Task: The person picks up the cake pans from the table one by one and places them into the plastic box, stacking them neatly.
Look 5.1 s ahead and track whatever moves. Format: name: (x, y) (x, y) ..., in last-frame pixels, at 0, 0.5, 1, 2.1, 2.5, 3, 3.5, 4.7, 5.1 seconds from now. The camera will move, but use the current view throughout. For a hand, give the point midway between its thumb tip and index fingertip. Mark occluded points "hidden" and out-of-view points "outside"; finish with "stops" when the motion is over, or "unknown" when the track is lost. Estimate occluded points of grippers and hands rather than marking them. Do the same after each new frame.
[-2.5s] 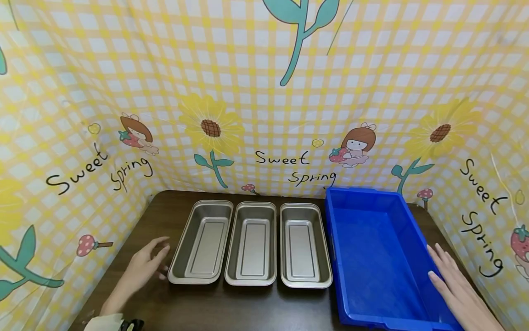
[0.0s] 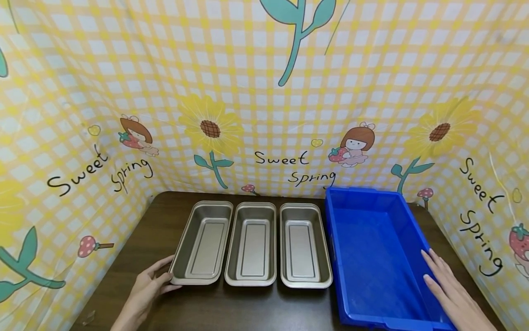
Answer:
rectangular metal cake pan: (203, 243) (204, 243) (204, 243) (198, 241) (197, 234) (206, 226) (222, 221) (279, 224) (298, 225)
left hand: (167, 264) (169, 264) (169, 264) (161, 262) (161, 255) (169, 247) (183, 244) (239, 241) (257, 242)

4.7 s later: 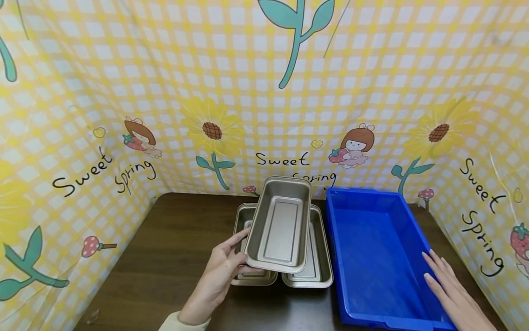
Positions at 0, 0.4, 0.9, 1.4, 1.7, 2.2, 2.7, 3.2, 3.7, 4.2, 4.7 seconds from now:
rectangular metal cake pan: (280, 224) (299, 225) (324, 231) (344, 232) (356, 234) (371, 235) (382, 237) (386, 242) (387, 244) stops
left hand: (241, 241) (259, 241) (287, 241) (306, 246) (318, 248) (335, 247) (350, 251) (355, 254) (357, 256) (360, 257) (363, 259)

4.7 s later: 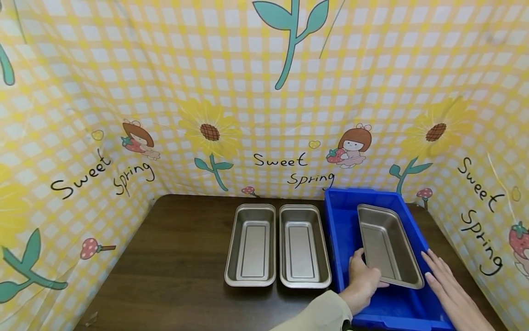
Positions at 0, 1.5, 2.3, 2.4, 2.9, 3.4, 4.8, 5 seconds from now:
left hand: (361, 259) (367, 260) (360, 254) (357, 251) (335, 248) (314, 247) (256, 264) (249, 263)

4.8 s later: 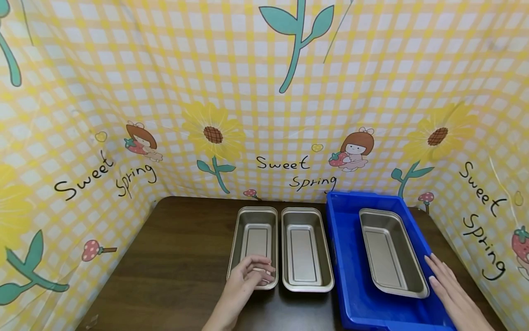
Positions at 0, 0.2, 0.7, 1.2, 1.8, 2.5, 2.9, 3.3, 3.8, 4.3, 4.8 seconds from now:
left hand: (259, 266) (252, 266) (241, 270) (228, 272) (220, 273) (213, 271) (214, 272) (218, 273) stops

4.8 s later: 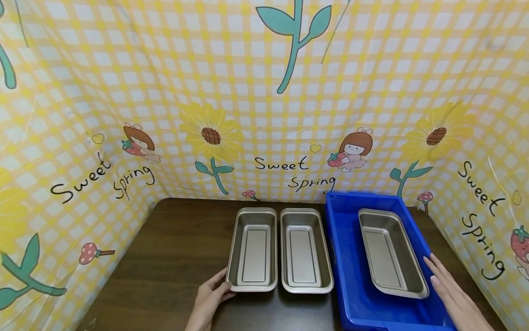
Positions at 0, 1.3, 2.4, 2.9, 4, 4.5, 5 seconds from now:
left hand: (221, 273) (221, 271) (222, 270) (222, 269) (218, 267) (218, 265) (222, 262)

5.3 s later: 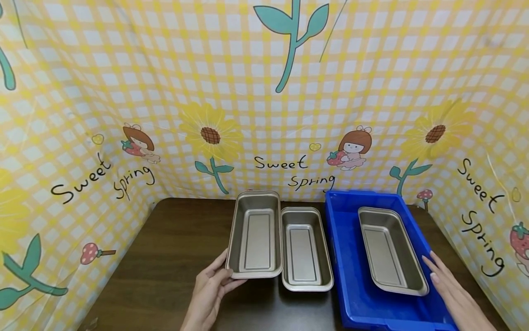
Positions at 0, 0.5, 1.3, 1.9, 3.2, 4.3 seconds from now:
rectangular metal cake pan: (255, 234) (263, 231) (281, 228) (297, 227) (343, 227) (366, 231)
left hand: (223, 256) (231, 252) (248, 249) (263, 248) (307, 243) (333, 244)

